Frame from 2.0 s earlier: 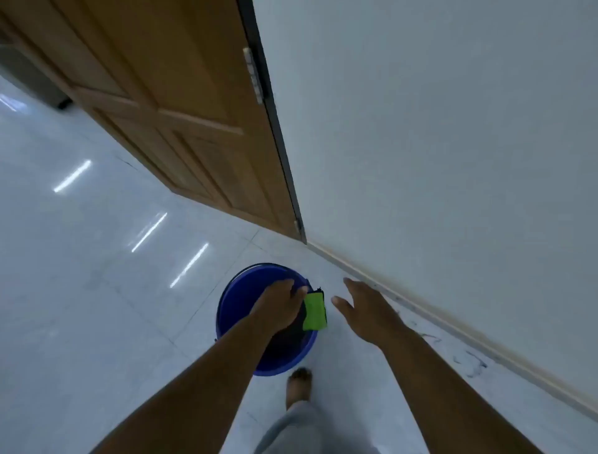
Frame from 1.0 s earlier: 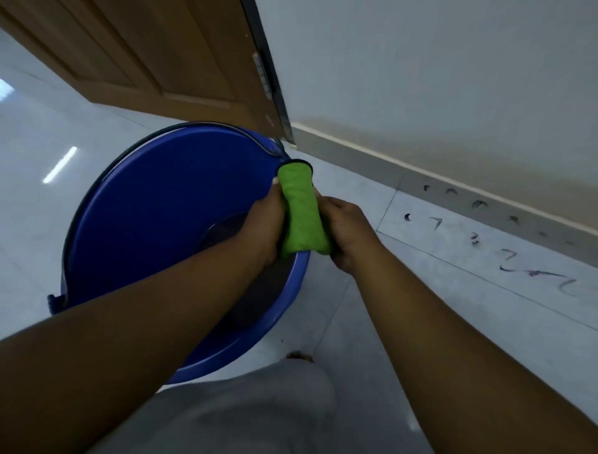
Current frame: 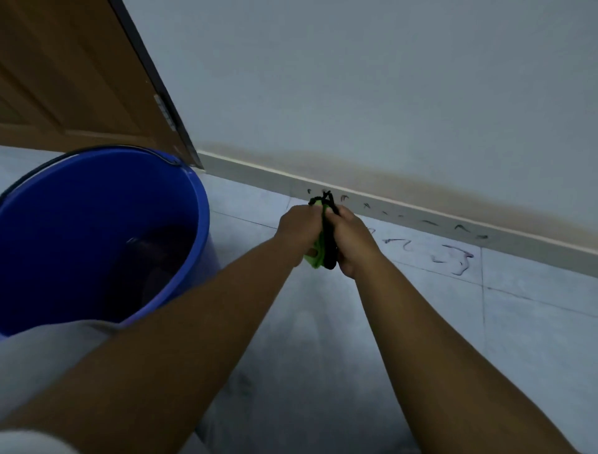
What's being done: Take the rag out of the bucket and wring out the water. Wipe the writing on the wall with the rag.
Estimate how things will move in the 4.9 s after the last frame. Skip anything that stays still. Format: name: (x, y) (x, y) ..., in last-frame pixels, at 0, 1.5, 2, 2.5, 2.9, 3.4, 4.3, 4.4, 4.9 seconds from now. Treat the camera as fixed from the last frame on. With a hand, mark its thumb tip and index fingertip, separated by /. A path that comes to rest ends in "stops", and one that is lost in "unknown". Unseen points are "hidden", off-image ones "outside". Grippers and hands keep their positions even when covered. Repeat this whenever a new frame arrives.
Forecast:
green rag with black edging: (323, 232) (372, 205) (295, 179) (366, 204) (388, 210) (378, 204) (438, 220) (474, 230) (516, 243)
left hand: (319, 206)/(325, 219) (312, 262)/(296, 246) (313, 261)/(295, 244) (313, 263)/(295, 246) (314, 262)/(297, 243) (355, 272)/(339, 252) (380, 283)/(367, 259) stops
right hand: (326, 211)/(318, 206) (386, 218)/(369, 210) (297, 210)/(282, 187) (373, 220)/(362, 209) (400, 224)/(385, 215) (386, 226)/(366, 210) (447, 239)/(426, 226) (485, 247)/(462, 234) (502, 263)/(496, 244)

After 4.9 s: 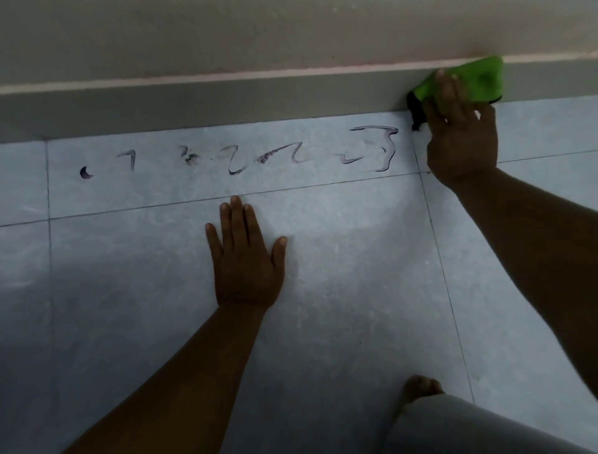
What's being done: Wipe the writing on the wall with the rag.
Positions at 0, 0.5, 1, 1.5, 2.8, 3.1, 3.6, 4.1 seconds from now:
green rag with black edging: (460, 86) (445, 95) (368, 103) (422, 130) (407, 141) (269, 145) (319, 135) (322, 173)
left hand: (280, 236)/(243, 205) (280, 236)/(243, 206) (279, 237)/(241, 207) (278, 236)/(241, 207) (209, 255)/(182, 219) (207, 253)/(180, 218) (204, 254)/(181, 219) (122, 274)/(92, 242)
right hand: (442, 129)/(427, 101) (422, 98)/(442, 95) (375, 120)/(379, 105) (424, 146)/(426, 120) (385, 156)/(413, 132) (245, 169)/(264, 132) (286, 153)/(327, 122) (310, 185)/(322, 165)

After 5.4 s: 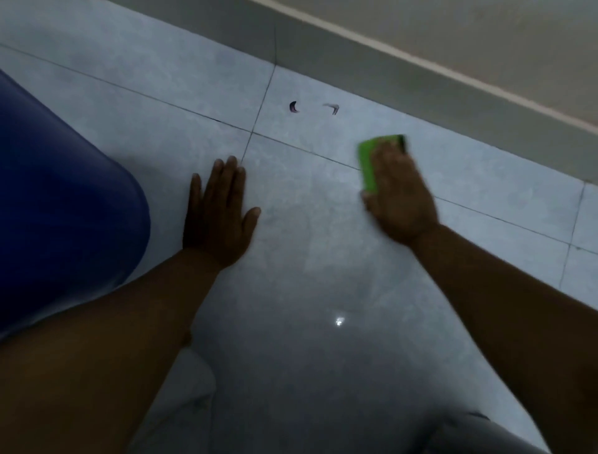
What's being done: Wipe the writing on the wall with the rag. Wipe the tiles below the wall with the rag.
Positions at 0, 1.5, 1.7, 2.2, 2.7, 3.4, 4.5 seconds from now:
green rag with black edging: (381, 161) (274, 87) (243, 139) (376, 157) (301, 155) (505, 221) (535, 258)
left hand: (255, 207)/(238, 167) (257, 207)/(236, 165) (248, 197)/(213, 161) (251, 200)/(222, 164) (270, 205)/(239, 178) (315, 218)/(284, 188) (369, 218)/(342, 181)
right hand: (364, 190)/(374, 156) (261, 107)/(236, 83) (255, 151)/(235, 144) (388, 159)/(380, 156) (291, 182)/(282, 156) (445, 190)/(507, 196) (484, 237)/(544, 245)

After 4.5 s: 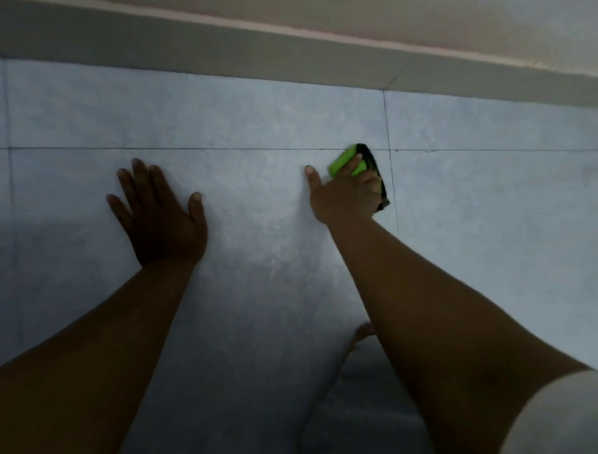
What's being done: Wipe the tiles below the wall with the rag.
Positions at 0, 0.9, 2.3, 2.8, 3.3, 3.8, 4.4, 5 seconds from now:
green rag with black edging: (359, 172) (402, 109) (226, 226) (31, 130) (116, 337) (210, 181) (351, 181) (226, 239)
left hand: (195, 194)/(148, 167) (195, 193)/(148, 166) (87, 242)/(50, 217) outside outside (125, 238)/(85, 207) (118, 240)/(76, 208) (176, 218)/(155, 203)
right hand: (311, 170)/(364, 157) (361, 84)/(399, 91) (195, 245)/(239, 219) (44, 156)/(32, 115) (123, 357)/(95, 334) (203, 209)/(211, 173) (332, 193)/(361, 174) (255, 231)/(272, 207)

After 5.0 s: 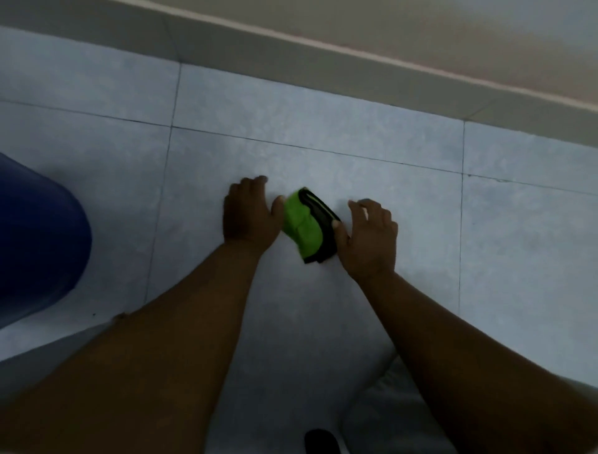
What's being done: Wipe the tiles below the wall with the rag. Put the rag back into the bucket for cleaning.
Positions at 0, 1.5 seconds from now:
green rag with black edging: (311, 225) outside
left hand: (280, 199)/(262, 186) outside
right hand: (339, 222)/(354, 206) outside

